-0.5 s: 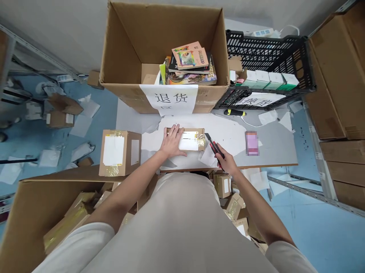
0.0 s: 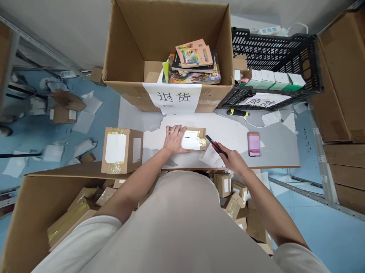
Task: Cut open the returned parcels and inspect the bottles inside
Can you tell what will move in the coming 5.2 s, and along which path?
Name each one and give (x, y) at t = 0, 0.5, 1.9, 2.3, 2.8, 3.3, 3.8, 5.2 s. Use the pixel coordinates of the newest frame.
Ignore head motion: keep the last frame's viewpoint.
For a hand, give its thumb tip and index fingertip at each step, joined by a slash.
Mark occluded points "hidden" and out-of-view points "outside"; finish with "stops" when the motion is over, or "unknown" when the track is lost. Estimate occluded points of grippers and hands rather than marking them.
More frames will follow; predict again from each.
red and black utility knife: (216, 147) (213, 161) (209, 142) (204, 160) (210, 131) (217, 152) (216, 151) (217, 162)
left hand: (189, 151)/(186, 128) (189, 150)/(186, 128) (177, 141)/(174, 137) (179, 121)/(182, 120) (168, 154)/(166, 153) (183, 157)/(176, 130) stops
right hand: (221, 155)/(218, 144) (218, 168)/(214, 157) (207, 145)/(207, 144) (205, 159)/(204, 160) (210, 132)/(211, 132) (217, 155)/(217, 147) (216, 154)/(215, 145) (221, 170)/(217, 160)

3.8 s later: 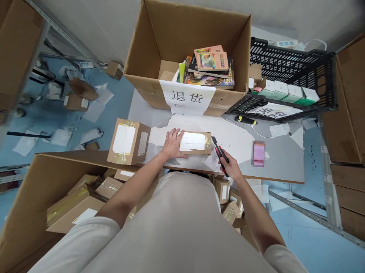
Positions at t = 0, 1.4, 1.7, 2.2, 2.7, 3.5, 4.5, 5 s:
red and black utility knife: (221, 155) (219, 169) (237, 154) (223, 149) (204, 153) stops
left hand: (188, 157)/(184, 131) (187, 156)/(184, 131) (187, 156)/(185, 132) (188, 165)/(190, 151) (185, 162)/(190, 150) (182, 163)/(186, 152) unknown
right hand: (221, 157)/(220, 149) (224, 174)/(221, 164) (236, 158)/(239, 149) (221, 149)/(227, 141) (188, 142)/(184, 132) (179, 142)/(174, 134) (188, 136)/(188, 135) (186, 129)/(190, 127)

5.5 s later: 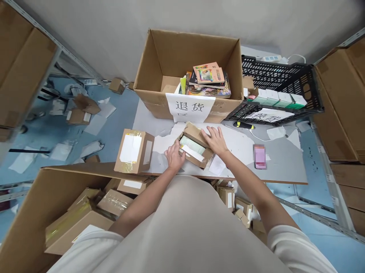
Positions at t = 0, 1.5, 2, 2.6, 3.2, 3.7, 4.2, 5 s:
small taped cardboard parcel: (195, 146) (195, 146) (197, 147) (196, 146) (188, 136) (192, 129) (190, 135) (190, 135)
green and white product box: (193, 145) (193, 145) (200, 147) (188, 145) (190, 141) (204, 150) (192, 164) (195, 166)
left hand: (184, 151)/(178, 140) (184, 166)/(187, 156) (187, 168)/(186, 155) (181, 158)/(180, 158) (179, 153)/(179, 153) (180, 144)/(181, 143) (191, 175)/(186, 154) (194, 170)/(196, 161)
right hand: (207, 140)/(202, 132) (205, 149)/(200, 147) (184, 143)/(182, 141) (185, 149)/(182, 137) (196, 147)/(191, 140) (214, 160)/(210, 147) (200, 170)/(194, 162) (199, 166)/(193, 160)

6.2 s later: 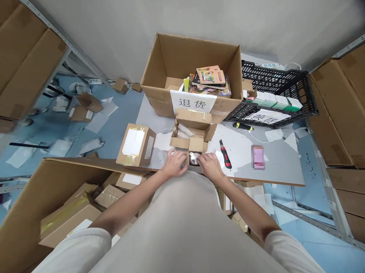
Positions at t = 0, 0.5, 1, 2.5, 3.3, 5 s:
cream bottle with silver lid: (194, 159) (192, 160) (193, 158) (220, 129) (214, 129) (208, 135)
left hand: (187, 165)/(187, 160) (192, 167)/(192, 157) (193, 166)/(191, 149) (217, 153)/(206, 142) (200, 147)/(204, 144) (194, 153)/(201, 149)
right hand: (199, 162)/(197, 161) (191, 165)/(196, 158) (197, 164)/(197, 156) (240, 106)/(234, 100) (235, 113)/(225, 100) (221, 115)/(218, 109)

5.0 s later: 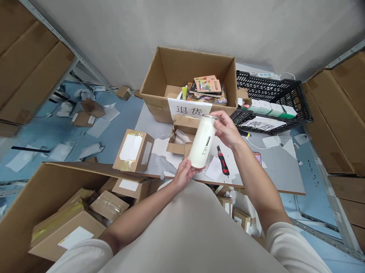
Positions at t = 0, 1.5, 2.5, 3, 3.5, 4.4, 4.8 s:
small taped cardboard parcel: (182, 136) (182, 136) (182, 136) (182, 136) (182, 136) (189, 137) (190, 137)
green and white product box: hidden (189, 165) (190, 165) (188, 164) (189, 167) (274, 125) (270, 83)
cream bottle with silver lid: (202, 142) (188, 166) hidden hidden hidden hidden hidden
left hand: (189, 159)/(197, 156) (192, 174)/(185, 156) (191, 175)/(185, 158) (191, 175)/(186, 155) (190, 179)/(187, 154) (178, 152)/(183, 146) (179, 155)/(183, 148)
right hand: (213, 123)/(212, 117) (189, 174)/(189, 165) (197, 163)/(193, 158) (194, 171)/(188, 162) (193, 178)/(186, 168) (288, 131)/(309, 111) (274, 79)/(288, 73)

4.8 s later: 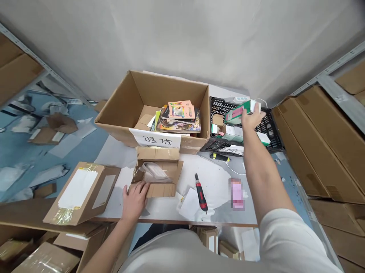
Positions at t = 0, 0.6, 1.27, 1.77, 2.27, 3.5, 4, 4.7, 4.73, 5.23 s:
small taped cardboard parcel: (158, 172) (157, 171) (157, 172) (156, 187) (158, 190) outside outside hidden hidden hidden
green and white product box: (242, 113) (228, 128) (229, 123) stops
left hand: (143, 195)/(151, 184) (143, 194)/(149, 181) (139, 191)/(139, 179) (142, 212)/(137, 186) (139, 204)/(136, 191) outside/(218, 262) outside (159, 205)/(157, 198) (160, 206)/(158, 200) (186, 210)/(183, 199)
right hand: (245, 110)/(257, 105) (226, 128)/(229, 124) (173, 191)/(174, 178) (163, 215)/(179, 192) (170, 208)/(179, 198) outside outside (190, 221)/(194, 202) (187, 221)/(191, 201) (185, 221)/(188, 212)

